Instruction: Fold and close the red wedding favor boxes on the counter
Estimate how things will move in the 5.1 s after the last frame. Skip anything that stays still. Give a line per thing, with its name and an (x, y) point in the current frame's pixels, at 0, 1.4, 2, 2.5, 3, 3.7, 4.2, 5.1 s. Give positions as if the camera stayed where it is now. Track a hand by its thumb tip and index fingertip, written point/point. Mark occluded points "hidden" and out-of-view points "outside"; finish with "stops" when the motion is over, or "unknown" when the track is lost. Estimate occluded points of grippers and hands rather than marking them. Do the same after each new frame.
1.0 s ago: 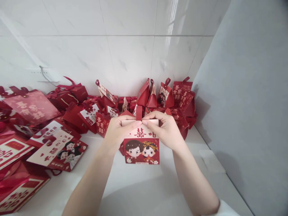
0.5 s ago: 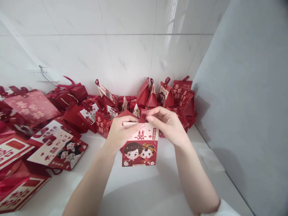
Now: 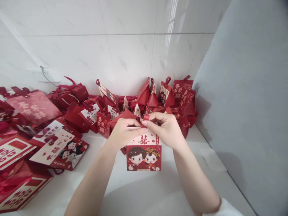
red and cream favor box with cartoon couple: (144, 150) (140, 102) (137, 106) (139, 102) (135, 109) (142, 108) (138, 104) (138, 109)
left hand: (148, 132)/(144, 132) (131, 109)/(136, 109) (128, 109)/(134, 107) (123, 109)/(132, 105) (140, 117)/(135, 104) (135, 113)/(134, 102) (128, 108)/(132, 104) (138, 114)/(135, 108)
right hand: (143, 122)/(146, 125) (165, 102)/(162, 96) (151, 107)/(145, 106) (155, 107)/(150, 104) (154, 115)/(144, 116) (139, 120)/(156, 97) (151, 108)/(153, 99) (146, 113)/(146, 109)

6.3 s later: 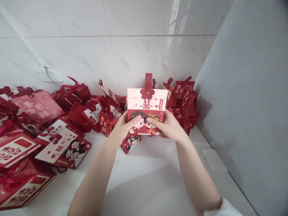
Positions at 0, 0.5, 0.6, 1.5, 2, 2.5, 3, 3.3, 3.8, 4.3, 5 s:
red and cream favor box with cartoon couple: (146, 112) (145, 112) (146, 113) (152, 114) (151, 115) (151, 116) (150, 117) (152, 111) (146, 115) (145, 116) (152, 118)
left hand: (140, 116)/(139, 111) (140, 115)/(139, 111) (140, 118)/(141, 113) (143, 117)/(145, 110) (143, 114)/(146, 114) (136, 110)/(143, 117) (135, 113)/(139, 118) (135, 108)/(146, 113) (144, 121)/(149, 118) (140, 120)/(146, 118) (142, 118)/(151, 118)
right hand: (147, 120)/(148, 109) (149, 118)/(147, 111) (150, 119)/(148, 112) (165, 103)/(151, 110) (163, 103)/(150, 113) (164, 103)/(150, 116) (163, 104)/(154, 107) (168, 101)/(165, 95) (146, 128)/(152, 97) (146, 126)/(147, 106) (162, 109)/(161, 110)

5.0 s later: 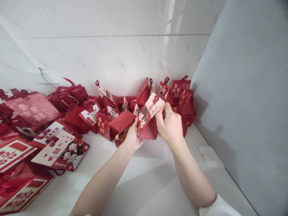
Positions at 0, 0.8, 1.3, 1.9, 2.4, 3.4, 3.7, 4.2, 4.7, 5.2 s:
red and cream favor box with cartoon couple: (149, 118) (146, 118) (150, 110) (141, 117) (143, 117) (135, 114) (134, 113) (134, 113) (134, 112) (133, 109)
left hand: (140, 118)/(149, 118) (141, 117)/(148, 117) (150, 122)/(135, 108) (149, 126)/(131, 112) (119, 108)/(127, 106) (114, 105)/(126, 104) (112, 105)/(124, 103) (107, 107)/(120, 103) stops
right hand: (158, 109)/(158, 110) (161, 107)/(157, 103) (202, 100)/(207, 89) (146, 131)/(143, 124) (169, 104)/(166, 102) (168, 120)/(165, 112) (165, 121)/(164, 111) (161, 119)/(167, 114) (163, 105)/(153, 108) (161, 109)/(152, 113)

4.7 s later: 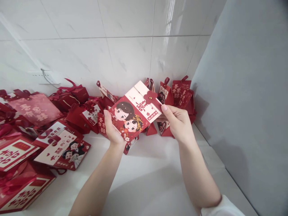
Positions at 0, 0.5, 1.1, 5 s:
red and cream favor box with cartoon couple: (135, 112) (134, 109) (144, 110) hidden
left hand: (106, 110)/(119, 103) (107, 108)/(120, 102) (130, 119)/(136, 111) unknown
right hand: (163, 105)/(154, 108) (161, 109)/(152, 112) (154, 114)/(147, 112) (110, 198)/(111, 200)

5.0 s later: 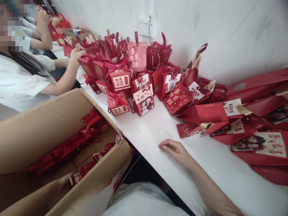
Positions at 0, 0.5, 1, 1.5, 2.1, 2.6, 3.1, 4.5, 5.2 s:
red floral favor box with gold characters: (274, 173) (274, 173) (274, 173) (274, 173) outside outside (287, 148) (252, 145) (265, 144)
right hand: (163, 146)/(160, 147) (163, 149)/(159, 142) outside/(280, 131) outside outside outside outside outside outside

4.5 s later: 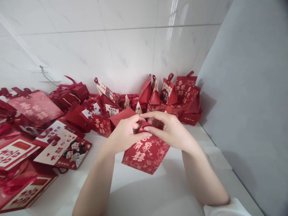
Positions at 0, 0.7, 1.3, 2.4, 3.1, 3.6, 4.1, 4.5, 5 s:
red floral favor box with gold characters: (147, 149) (144, 148) (146, 139) (149, 144) (148, 142) (150, 140) (150, 141) (156, 127) (148, 101)
left hand: (150, 134)/(148, 126) (150, 128)/(146, 132) (146, 117)/(143, 123) (145, 125)/(143, 129) (143, 129)/(144, 132) (146, 126)/(148, 126) (152, 127)/(149, 129) (152, 126)/(152, 119) (133, 105)/(132, 102)
right hand: (148, 127)/(141, 117) (154, 114)/(157, 109) (149, 118)/(152, 122) (152, 125)/(151, 126) (151, 128)/(149, 127) (153, 124)/(150, 123) (150, 127)/(154, 126) (166, 102)/(168, 103) (158, 103)/(162, 104)

